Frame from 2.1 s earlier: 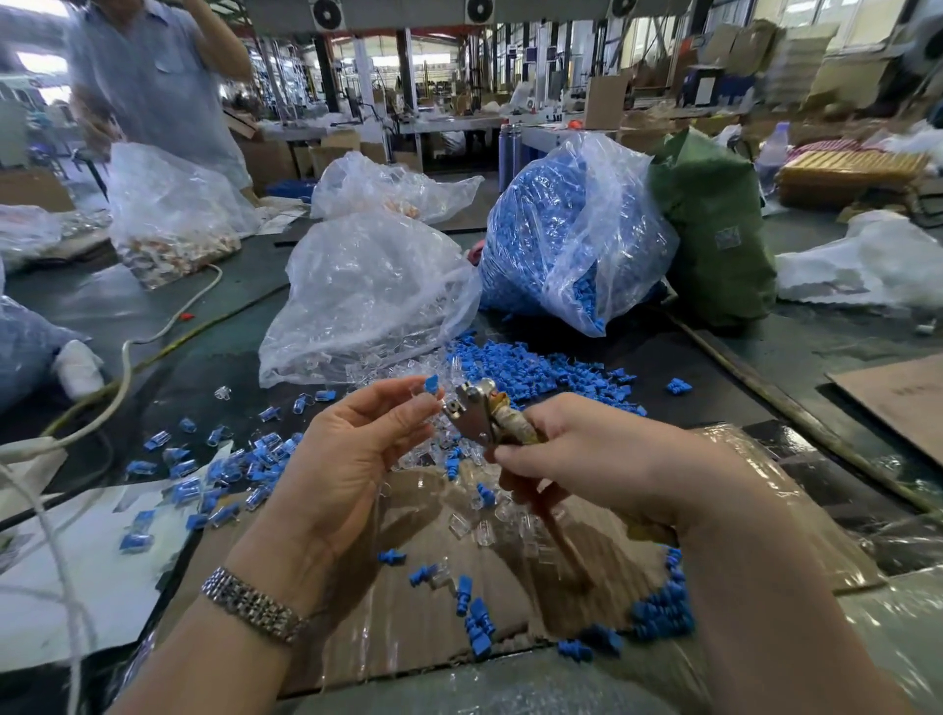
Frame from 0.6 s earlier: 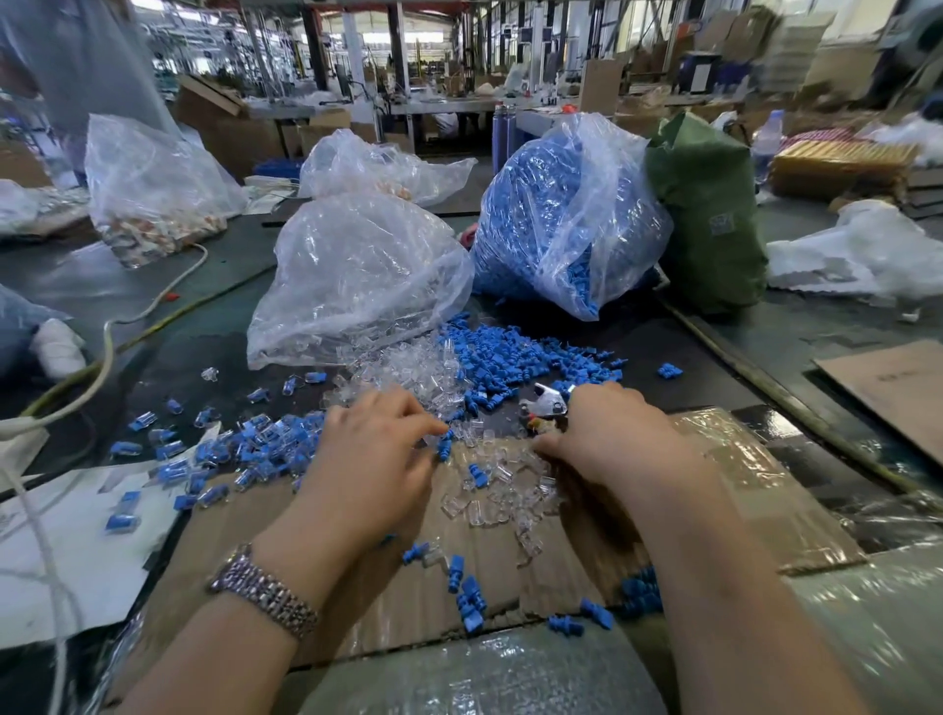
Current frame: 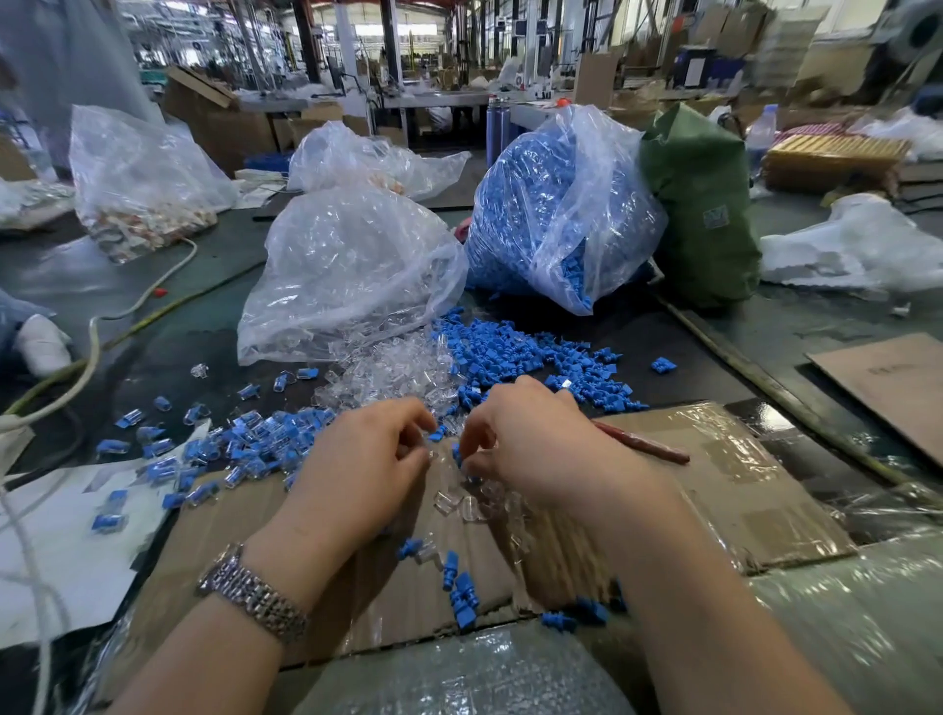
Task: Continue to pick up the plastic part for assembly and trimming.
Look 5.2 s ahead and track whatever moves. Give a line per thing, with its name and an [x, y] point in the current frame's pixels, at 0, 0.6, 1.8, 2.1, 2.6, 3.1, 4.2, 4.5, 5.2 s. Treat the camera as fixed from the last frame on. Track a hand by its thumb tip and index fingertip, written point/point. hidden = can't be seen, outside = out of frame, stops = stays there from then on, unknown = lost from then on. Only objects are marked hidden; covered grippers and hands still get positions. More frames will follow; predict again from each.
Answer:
red-handled cutting pliers: [619, 435] [619, 435] [540, 413] [541, 418] [510, 389] [481, 404] [669, 448] stops
blue and clear plastic part: hidden [450, 395] [441, 395] [433, 387] [411, 357] [430, 367] hidden hidden hidden
left hand: [430, 442]/[440, 428] [427, 413]/[441, 391] [429, 417]/[441, 394] [420, 409]/[433, 390] [403, 379]/[408, 352] [425, 385]/[429, 364] [431, 467]/[433, 462] [443, 478]/[437, 467] [458, 452]/[461, 435]
right hand: [454, 456]/[457, 451] [471, 386]/[466, 382] [545, 442]/[569, 427] [544, 437]/[573, 431] [492, 407]/[521, 441] [452, 421]/[483, 458] [441, 414]/[458, 405] [433, 440]/[426, 442] [458, 401]/[461, 402]

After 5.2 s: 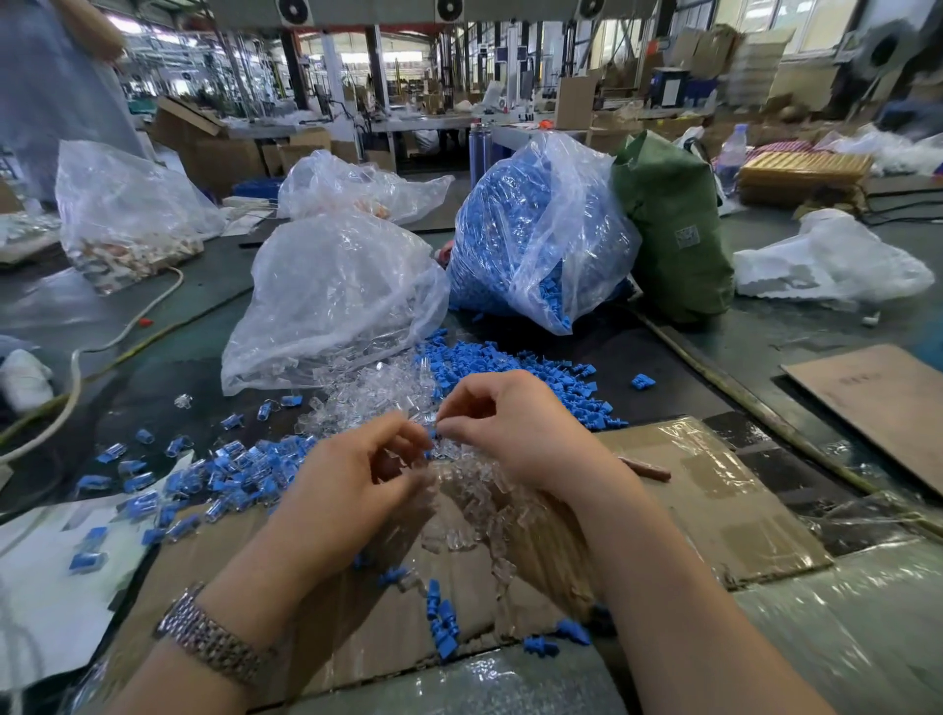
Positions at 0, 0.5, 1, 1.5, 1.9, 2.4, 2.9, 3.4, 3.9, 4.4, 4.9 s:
red-handled cutting pliers: [641, 469] [641, 469] [641, 469] [641, 469] [641, 469] [516, 433] [443, 425] [429, 426] [488, 393] [506, 441] [505, 429]
blue and clear plastic part: [433, 433] [416, 414] [412, 412] [410, 416] [413, 418] [399, 408] [393, 392] [404, 404] hidden hidden hidden
left hand: [435, 477]/[438, 461] [411, 441]/[414, 423] [397, 427]/[415, 414] [404, 439]/[411, 416] [407, 443]/[415, 421] [390, 430]/[399, 414] [388, 415]/[391, 388] [396, 422]/[404, 396] [319, 415]/[326, 400] [435, 449]/[424, 444] [441, 449]/[440, 443]
right hand: [434, 426]/[438, 427] [419, 405]/[423, 410] [419, 409]/[420, 414] [419, 416]/[418, 419] [416, 416]/[418, 411] [526, 449]/[553, 450] [447, 446]/[482, 468] [409, 435]/[446, 469] [472, 413]/[496, 422] [512, 453]/[536, 422] [505, 447]/[533, 418]

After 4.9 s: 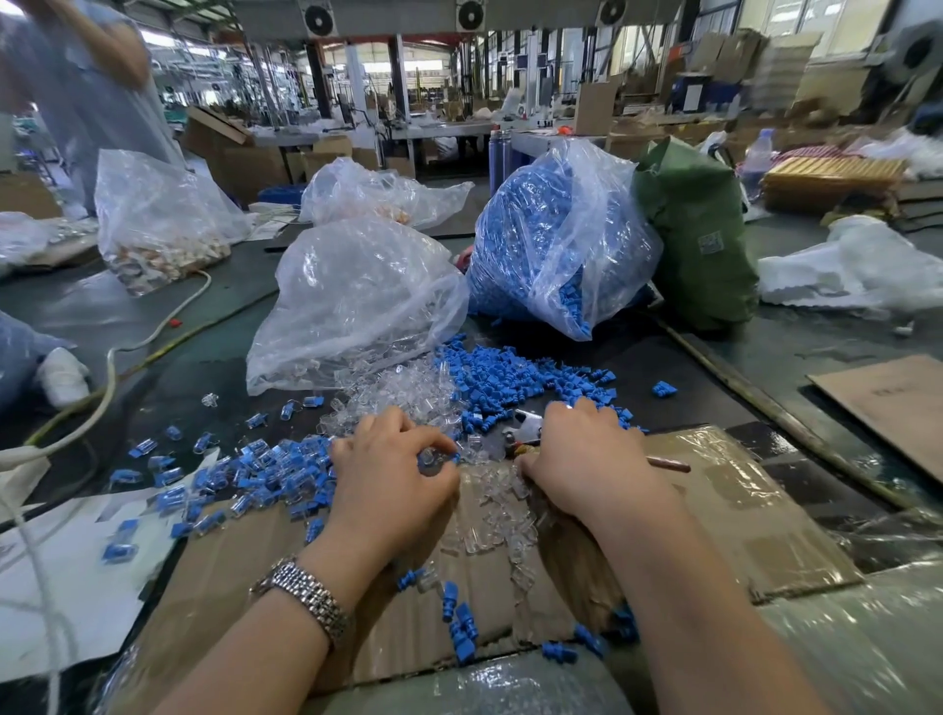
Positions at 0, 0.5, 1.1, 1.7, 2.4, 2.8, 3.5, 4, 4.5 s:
red-handled cutting pliers: [528, 433] [632, 458] [632, 458] [632, 458] [632, 458] [632, 458] [632, 458] [632, 458] [532, 425]
blue and clear plastic part: hidden hidden hidden hidden [449, 406] [432, 415] [435, 418] [436, 413] [417, 399]
left hand: [461, 452]/[459, 446] [465, 479]/[472, 458] [428, 453]/[429, 436] [430, 443]/[435, 432] [426, 413]/[443, 414] [427, 412]/[444, 423] [434, 439]/[444, 416] [428, 435]/[438, 417] [409, 420]/[420, 402]
right hand: [525, 452]/[552, 424] [463, 460]/[461, 444] [472, 444]/[465, 453] [467, 418]/[467, 425] [460, 392]/[461, 397] [436, 407]/[438, 406] [445, 411]/[444, 417] [481, 406]/[506, 380] [548, 455]/[569, 457]

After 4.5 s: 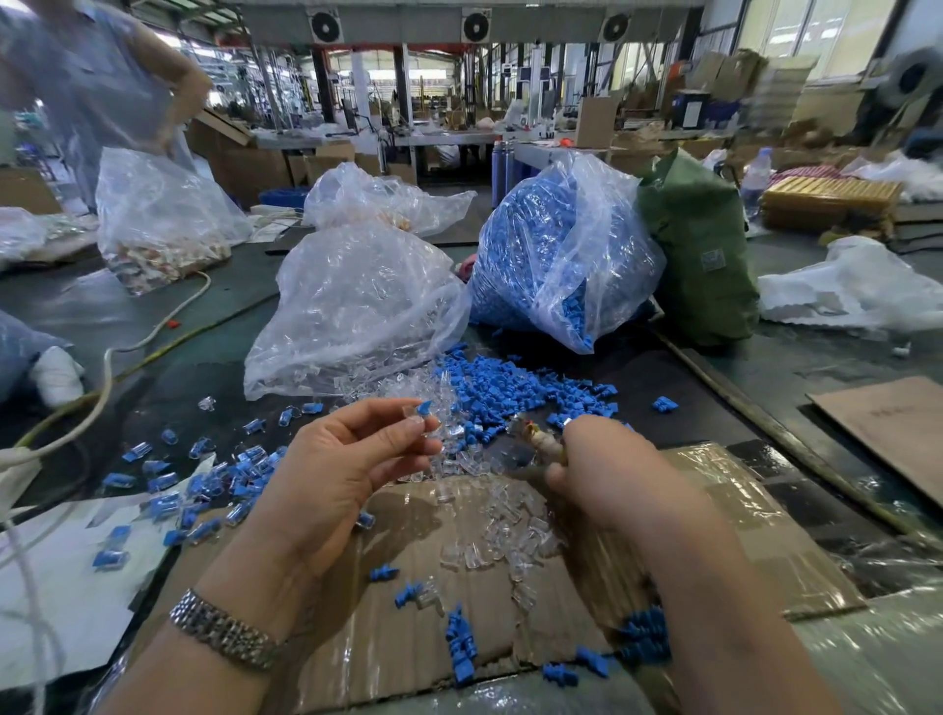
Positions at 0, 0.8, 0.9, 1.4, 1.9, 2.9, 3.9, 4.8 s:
red-handled cutting pliers: [542, 441] [489, 451] [487, 451] [513, 425] [550, 447] [686, 518] stops
left hand: [414, 431]/[425, 413] [432, 433]/[444, 407] [433, 430]/[442, 404] [404, 410]/[404, 393] [440, 465]/[453, 454] [445, 451]/[437, 449] [439, 447]/[440, 428] [434, 452]/[450, 435]
right hand: [551, 468]/[573, 472] [462, 460]/[493, 502] [455, 459]/[488, 495] [488, 438]/[523, 465] [541, 466]/[577, 464] [483, 411]/[477, 417] [456, 418]/[451, 418] [478, 417]/[500, 403]

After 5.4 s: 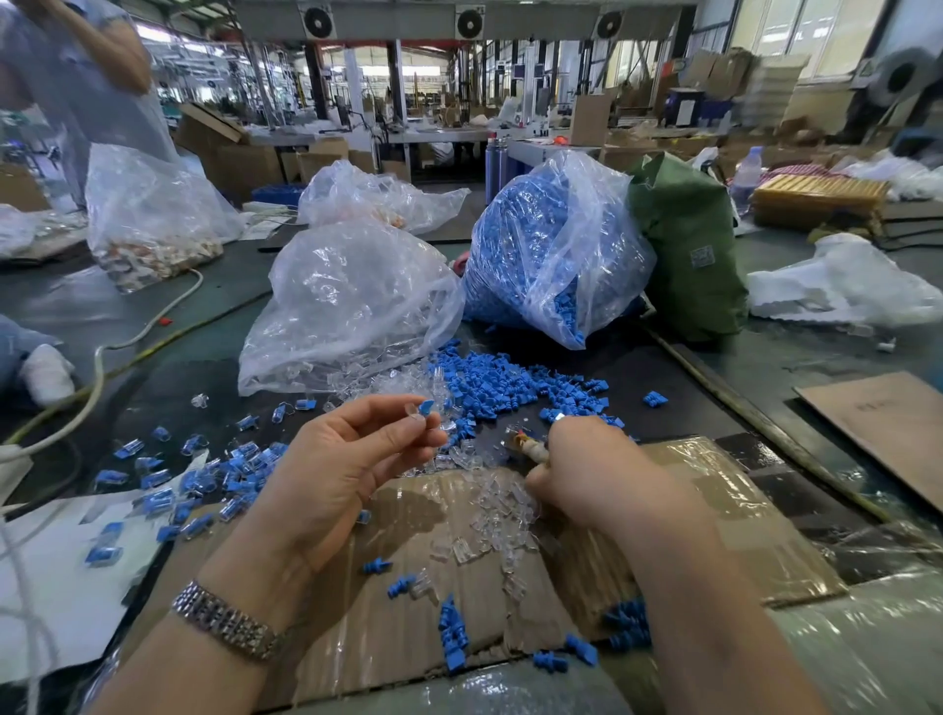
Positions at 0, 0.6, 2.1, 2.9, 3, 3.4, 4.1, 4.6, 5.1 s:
red-handled cutting pliers: [530, 447] [473, 443] [529, 450] [623, 479] stops
blue and clear plastic part: [427, 408] [406, 387] hidden hidden hidden hidden hidden hidden hidden
left hand: [412, 432]/[428, 412] [396, 409]/[407, 382] [427, 472]/[401, 506] [437, 469]/[435, 462] [439, 467]/[441, 448] [435, 463]/[435, 452] [414, 433]/[429, 414] [425, 439]/[435, 417] [420, 438]/[432, 415]
right hand: [537, 474]/[563, 476] [464, 468]/[480, 498] [520, 465]/[557, 456] [468, 433]/[460, 424] [472, 438]/[465, 431] [465, 444]/[455, 436] [444, 403]/[457, 399] [442, 410]/[441, 412] [496, 434]/[515, 407]

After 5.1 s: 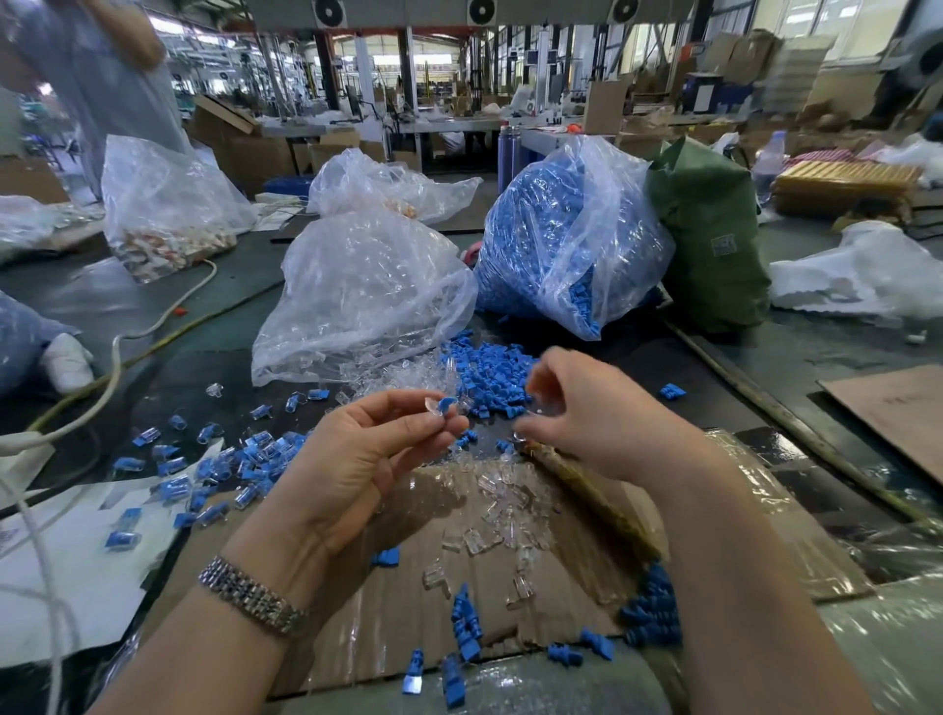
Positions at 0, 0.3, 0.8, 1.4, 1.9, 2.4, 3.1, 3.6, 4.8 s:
red-handled cutting pliers: [578, 479] [551, 448] [522, 394] [480, 425] [467, 421] [544, 428] [619, 453] stops
blue and clear plastic part: [442, 405] [439, 402] [426, 383] [435, 389] [423, 383] hidden hidden hidden hidden
left hand: [433, 429]/[445, 406] [433, 427]/[442, 404] [416, 404]/[425, 375] [434, 407]/[438, 377] [422, 400]/[426, 371] [431, 484]/[418, 503] [470, 454]/[473, 443] [437, 417]/[447, 399] [441, 426]/[453, 400]
right hand: [510, 425]/[530, 398] [546, 478]/[580, 461] [523, 420]/[534, 437] [459, 435]/[489, 465] [454, 419]/[491, 465] [536, 438]/[533, 409] [494, 423]/[488, 422] [461, 400]/[465, 388] [455, 413]/[453, 410]

